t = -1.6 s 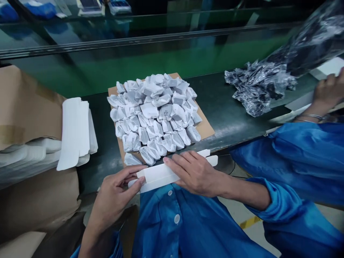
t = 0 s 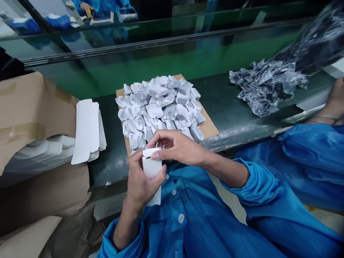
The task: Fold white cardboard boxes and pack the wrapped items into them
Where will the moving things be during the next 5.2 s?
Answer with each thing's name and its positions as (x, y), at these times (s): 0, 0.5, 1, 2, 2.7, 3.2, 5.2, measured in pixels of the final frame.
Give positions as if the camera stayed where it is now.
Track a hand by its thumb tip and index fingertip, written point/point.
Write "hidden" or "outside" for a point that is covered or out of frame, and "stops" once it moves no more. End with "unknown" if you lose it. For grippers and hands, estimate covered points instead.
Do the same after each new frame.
white cardboard box: (153, 176) (152, 183) (141, 164) (143, 137) (127, 155) (120, 157) (247, 103)
white cardboard box: (83, 132) (83, 132) (83, 132) (83, 132) (83, 132) (83, 132) (77, 128)
small item in white wrapping: (197, 133) (197, 133) (197, 133) (205, 137) (170, 143) (164, 140) hidden
left hand: (162, 164)/(146, 149) (162, 168)/(148, 143) (138, 159)/(117, 144) (161, 137)/(174, 133) (154, 158)/(169, 155) (155, 153)/(167, 148) (103, 135)/(94, 127)
right hand: (149, 158)/(148, 151) (158, 164)/(149, 162) (154, 188)/(149, 150) (206, 141)/(205, 132) (181, 143)/(170, 137) (173, 144)/(169, 122) (253, 77)/(254, 66)

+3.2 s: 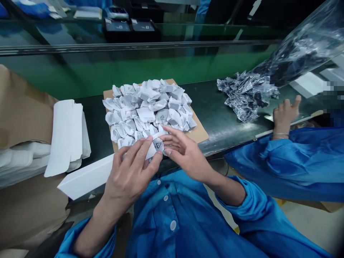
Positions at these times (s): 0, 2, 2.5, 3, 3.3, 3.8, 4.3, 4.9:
white cardboard box: (107, 169) (234, 110) (220, 124) (220, 124) hidden hidden hidden hidden
white cardboard box: (61, 138) (56, 133) (141, 115) (148, 165) (154, 170) (158, 174) (161, 132) (141, 176)
left hand: (147, 161)/(160, 155) (86, 140)/(76, 132) (135, 161)/(131, 144) (122, 163)/(126, 158) (132, 173)/(134, 163) (134, 177)/(136, 172) (99, 195)/(80, 167) (154, 172)/(140, 159)
right hand: (166, 151)/(162, 127) (238, 87)/(239, 77) (145, 141)/(143, 116) (163, 174)/(153, 142) (169, 177)/(158, 156) (169, 177)/(159, 159) (174, 151)/(177, 132) (154, 153)/(145, 146)

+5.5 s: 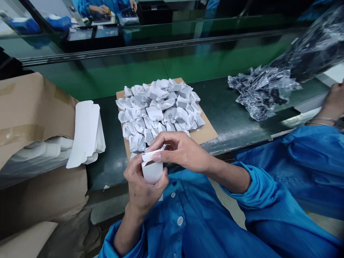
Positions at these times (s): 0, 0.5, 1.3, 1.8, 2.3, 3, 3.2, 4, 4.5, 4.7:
white cardboard box: (153, 172) (151, 174) (163, 178) (167, 183) (152, 179) (166, 189) (157, 174) (138, 139) (133, 138) (133, 139)
left hand: (163, 167)/(143, 154) (164, 170)/(134, 149) (171, 173)/(152, 144) (177, 182)/(156, 148) (170, 175)/(137, 163) (163, 191)/(172, 172) (151, 176)/(154, 158) (155, 137)/(163, 130) (148, 136)/(156, 127) (150, 137)/(158, 129)
right hand: (150, 159)/(150, 155) (156, 167)/(147, 166) (163, 176)/(157, 168) (170, 185)/(161, 176) (169, 209)/(166, 160) (176, 192)/(166, 180) (183, 143)/(183, 142) (196, 144)/(194, 134) (196, 136)/(192, 132) (196, 133)/(194, 125)

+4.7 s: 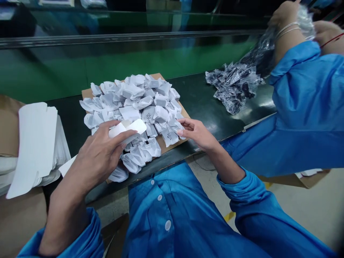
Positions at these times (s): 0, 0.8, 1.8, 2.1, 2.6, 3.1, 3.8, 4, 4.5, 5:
white cardboard box: (102, 148) (135, 176) (152, 166) (152, 167) (156, 162) (155, 203) (156, 214) (146, 206) (210, 119) (198, 105)
white cardboard box: (30, 150) (30, 150) (30, 150) (30, 150) (30, 150) (30, 150) (30, 150) (30, 150) (30, 150) (27, 141)
small item in white wrapping: (171, 134) (179, 136) (174, 124) (171, 126) (204, 118) (177, 187) (169, 198) hidden hidden hidden
left hand: (124, 143)/(135, 132) (165, 169)/(182, 162) (174, 159)/(182, 150) (172, 162)/(181, 154) (160, 175)/(176, 154) (156, 215)/(176, 208) (168, 209)/(158, 187) (161, 199)/(158, 185) (170, 219)/(184, 212) (55, 157)/(40, 150)
right hand: (175, 133)/(174, 124) (182, 137)/(180, 133) (178, 128)/(172, 121) (177, 126)/(173, 120) (212, 127)/(198, 111) (186, 193)/(171, 180) (174, 199)/(157, 189) (169, 200)/(157, 175) (224, 92)/(220, 84) (173, 114)/(165, 106)

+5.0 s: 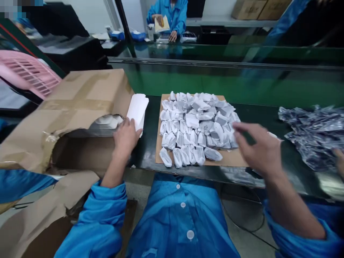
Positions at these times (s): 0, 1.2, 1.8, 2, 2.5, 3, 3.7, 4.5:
white cardboard box: (134, 115) (190, 166) (188, 189) (167, 196) (156, 192) (178, 191) (190, 202) (194, 206)
left hand: (140, 129)/(135, 122) (173, 161)/(173, 154) unknown
right hand: (237, 135)/(232, 126) (195, 180)/(197, 157) (201, 196)/(198, 177) (183, 206)/(179, 190) (170, 210)/(171, 188) (186, 179)/(184, 174) (209, 175)/(199, 170) (199, 205)/(198, 195)

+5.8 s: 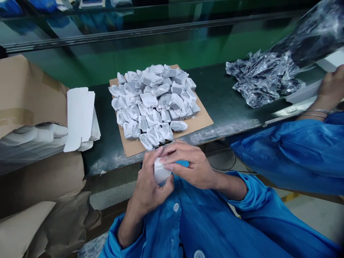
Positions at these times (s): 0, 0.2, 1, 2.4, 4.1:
white cardboard box: (162, 172) (159, 175) (144, 156) (155, 181) (223, 115)
small item in white wrapping: (178, 125) (178, 125) (178, 125) (184, 173) hidden
left hand: (170, 173)/(161, 149) (170, 175)/(160, 151) (151, 162)/(138, 140) (163, 185)/(179, 184) (172, 178)/(171, 168)
right hand: (165, 166)/(163, 167) (167, 177)/(162, 171) (168, 171)/(162, 160) (191, 178)/(179, 172) (223, 89)/(222, 92)

